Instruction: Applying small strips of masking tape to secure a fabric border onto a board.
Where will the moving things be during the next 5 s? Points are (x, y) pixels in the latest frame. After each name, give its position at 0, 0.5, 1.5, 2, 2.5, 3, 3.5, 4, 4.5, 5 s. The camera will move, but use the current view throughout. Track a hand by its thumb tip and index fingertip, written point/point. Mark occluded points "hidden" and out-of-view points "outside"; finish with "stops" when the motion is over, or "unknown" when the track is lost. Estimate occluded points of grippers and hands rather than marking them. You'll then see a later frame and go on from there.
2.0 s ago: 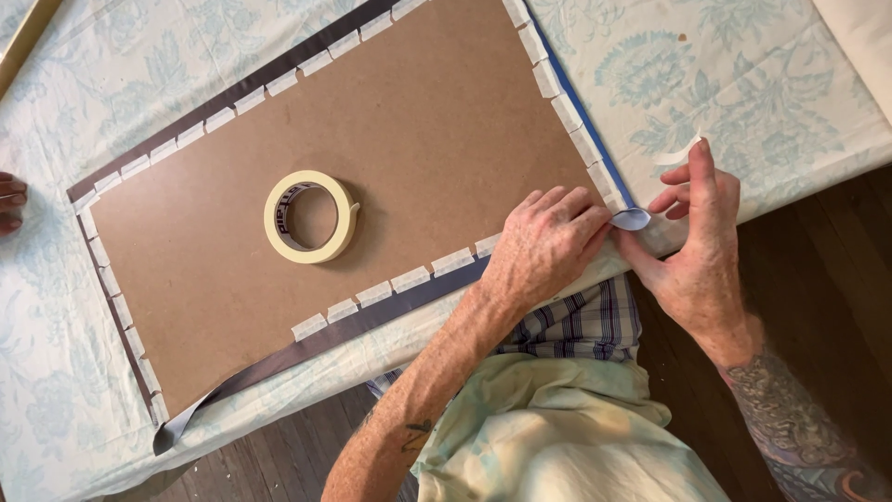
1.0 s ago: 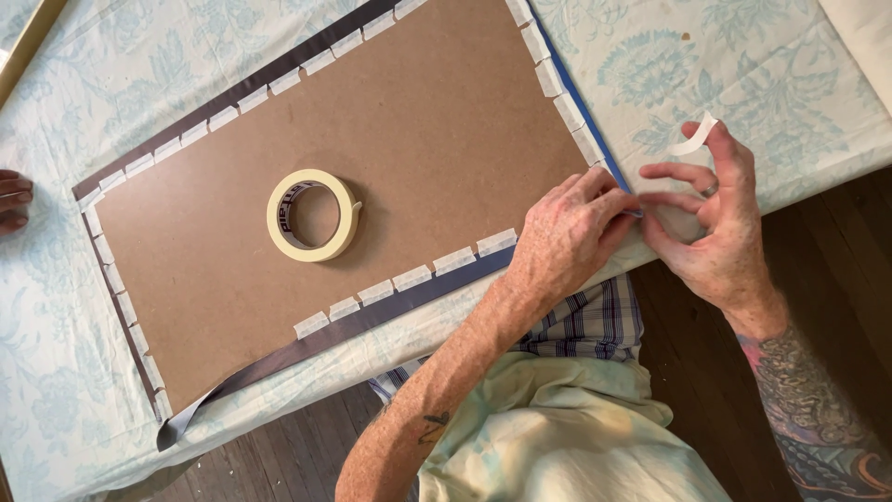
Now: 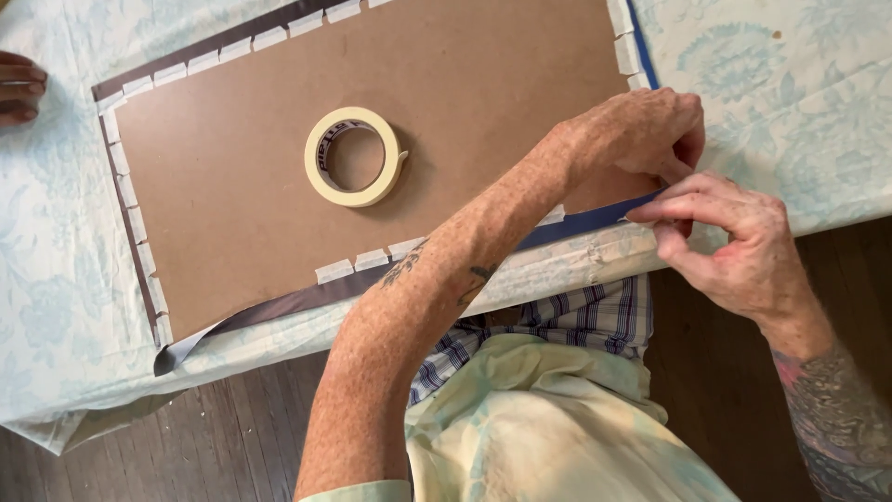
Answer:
left hand: (688, 184)/(672, 184) (665, 170)/(671, 183) (686, 185)/(671, 186) (684, 185)/(670, 186) (683, 187)/(670, 185) (681, 185)/(669, 185) (684, 189)/(664, 189) stops
right hand: (660, 224)/(637, 218) (639, 242)/(636, 179) (586, 215)/(613, 207) (587, 212)/(614, 208) (586, 215)/(612, 209) (588, 210)/(617, 208) (586, 209)/(614, 210) (574, 215)/(609, 203) (577, 212)/(608, 200) (611, 241)/(601, 204)

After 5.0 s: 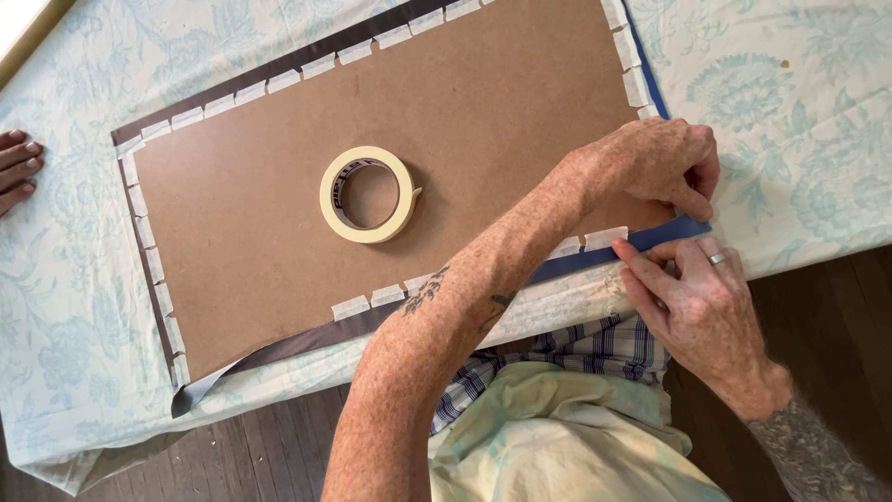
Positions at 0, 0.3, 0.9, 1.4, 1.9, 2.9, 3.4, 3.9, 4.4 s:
left hand: (703, 214)/(692, 215) (707, 213)/(690, 213) (708, 215)/(690, 215) (704, 209)/(687, 211) (633, 177)/(601, 200) (587, 232)/(606, 234) (582, 235)/(569, 239) (579, 232)/(572, 232) (592, 233)/(573, 224)
right hand: (626, 272)/(615, 236) (623, 270)/(613, 237) (631, 276)/(620, 235) (641, 253)/(644, 229) (624, 247)/(634, 227) (618, 251)/(626, 242) (610, 249)/(627, 245) (606, 245)/(633, 238) (603, 240)/(637, 239)

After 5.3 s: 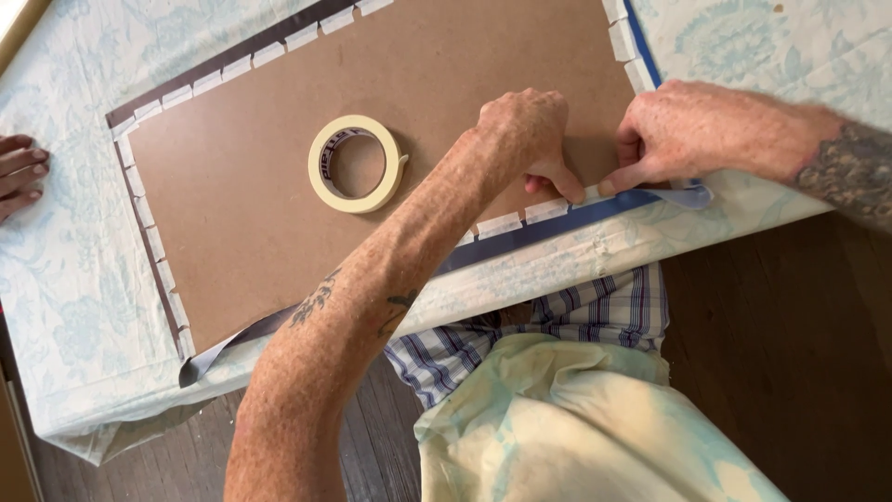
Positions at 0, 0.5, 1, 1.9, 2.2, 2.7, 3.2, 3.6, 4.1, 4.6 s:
roll of masking tape: (355, 163) (355, 163) (355, 163) (348, 153) (352, 160) (364, 168) (386, 165) (361, 141) (370, 141) (370, 141)
strip of masking tape: hidden hidden hidden hidden (407, 166) (446, 161) (418, 167) (560, 216) (659, 263) (645, 247)
left hand: (579, 206)/(544, 176) (576, 202)/(543, 176) (596, 252)/(579, 191) (389, 194)/(382, 156) (401, 191)/(396, 154) (423, 178)/(427, 166) (406, 162)/(417, 160) (418, 151)/(400, 84) (651, 282)/(646, 229) (638, 249)/(630, 240)
right hand: (604, 197)/(645, 183) (615, 187)/(653, 184) (629, 200)/(596, 171) (401, 174)/(378, 128) (424, 165)/(406, 139) (432, 168)/(427, 155) (425, 181)/(421, 178) (547, 240)/(540, 145) (661, 279)/(678, 255) (687, 230)/(748, 195)

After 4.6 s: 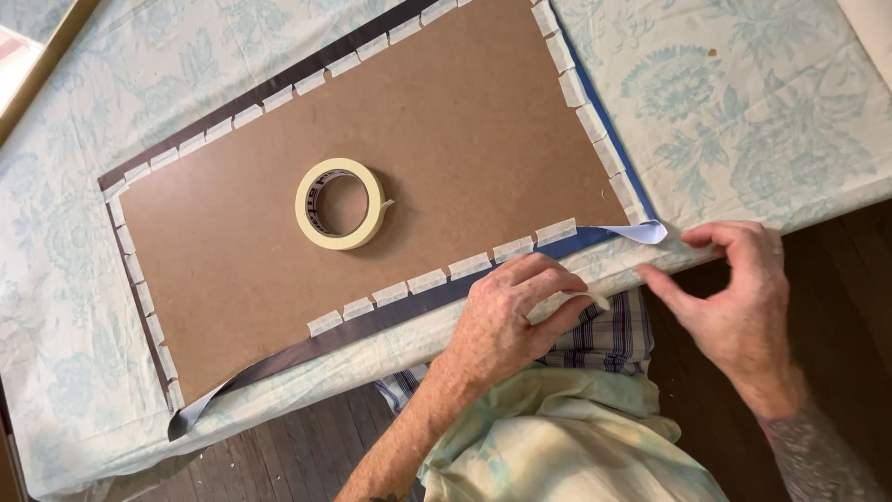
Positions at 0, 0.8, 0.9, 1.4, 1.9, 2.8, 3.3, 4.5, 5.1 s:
strip of masking tape: (594, 296) (617, 164) (617, 155) (626, 150) (663, 180) (591, 227) (591, 225) stops
left hand: (587, 298)/(580, 290) (613, 256)/(600, 171) (621, 245)/(616, 164) (633, 217)/(631, 148) (639, 201)/(643, 168) (632, 200)/(637, 204) (635, 203)/(638, 202) (628, 201)/(636, 202) (627, 201)/(637, 203)
right hand: (642, 271)/(691, 237) (653, 220)/(651, 206) (653, 217)/(651, 199) (664, 197)/(680, 163) (680, 194)/(681, 185) (599, 230)/(648, 231) (598, 227)/(652, 234) (590, 224)/(638, 231) (592, 224)/(637, 230)

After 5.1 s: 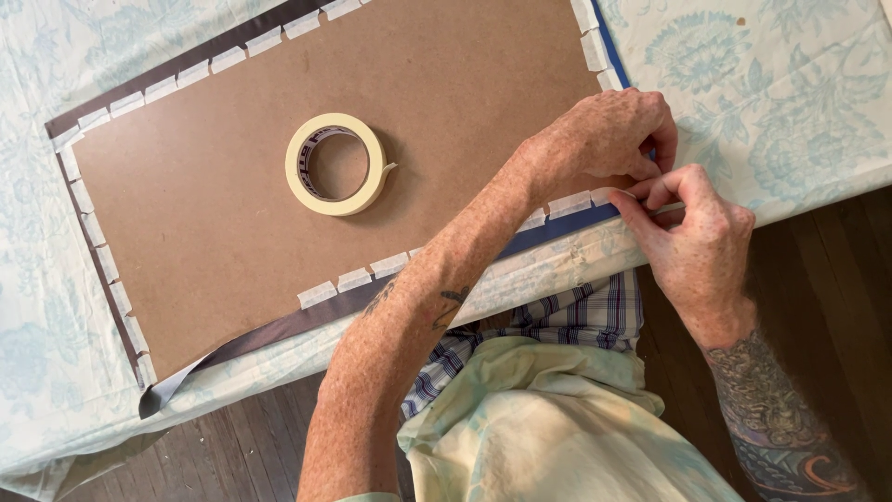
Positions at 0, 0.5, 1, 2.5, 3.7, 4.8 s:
left hand: (643, 176)/(653, 179) (641, 176)/(652, 181) (638, 176)/(650, 179) (649, 178)/(654, 178) (598, 200)/(620, 177) (579, 192)/(582, 205)
right hand: (610, 198)/(657, 205) (609, 198)/(661, 202) (608, 197)/(650, 195) (602, 224)/(592, 199) (650, 211)/(641, 175) (628, 198)/(632, 185)

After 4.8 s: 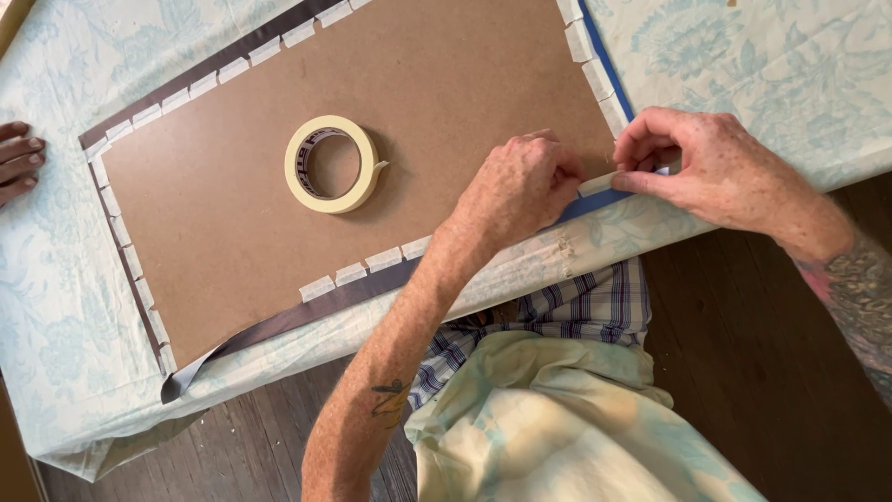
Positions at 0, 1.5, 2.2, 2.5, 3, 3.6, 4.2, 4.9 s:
roll of masking tape: (332, 165) (332, 165) (332, 165) (332, 165) (332, 165) (345, 154) (358, 171) (376, 183)
strip of masking tape: (598, 184) (604, 179) (610, 181) (613, 173) (606, 178) (600, 180) (593, 182) (593, 182)
strip of masking tape: hidden hidden hidden hidden hidden hidden (397, 181) (427, 176)
left hand: (568, 179)/(573, 193) (581, 177)/(576, 152) (587, 194)/(556, 172) (585, 185)/(578, 184) (610, 258)/(578, 191) (385, 209)/(367, 169) (387, 200)/(388, 162) (413, 185)/(414, 187)
right hand: (617, 183)/(620, 170) (614, 183)/(616, 157) (623, 180)/(632, 131) (616, 177)/(632, 135) (619, 179)/(631, 139) (530, 188)/(520, 141) (417, 184)/(404, 156) (421, 189)/(424, 176)

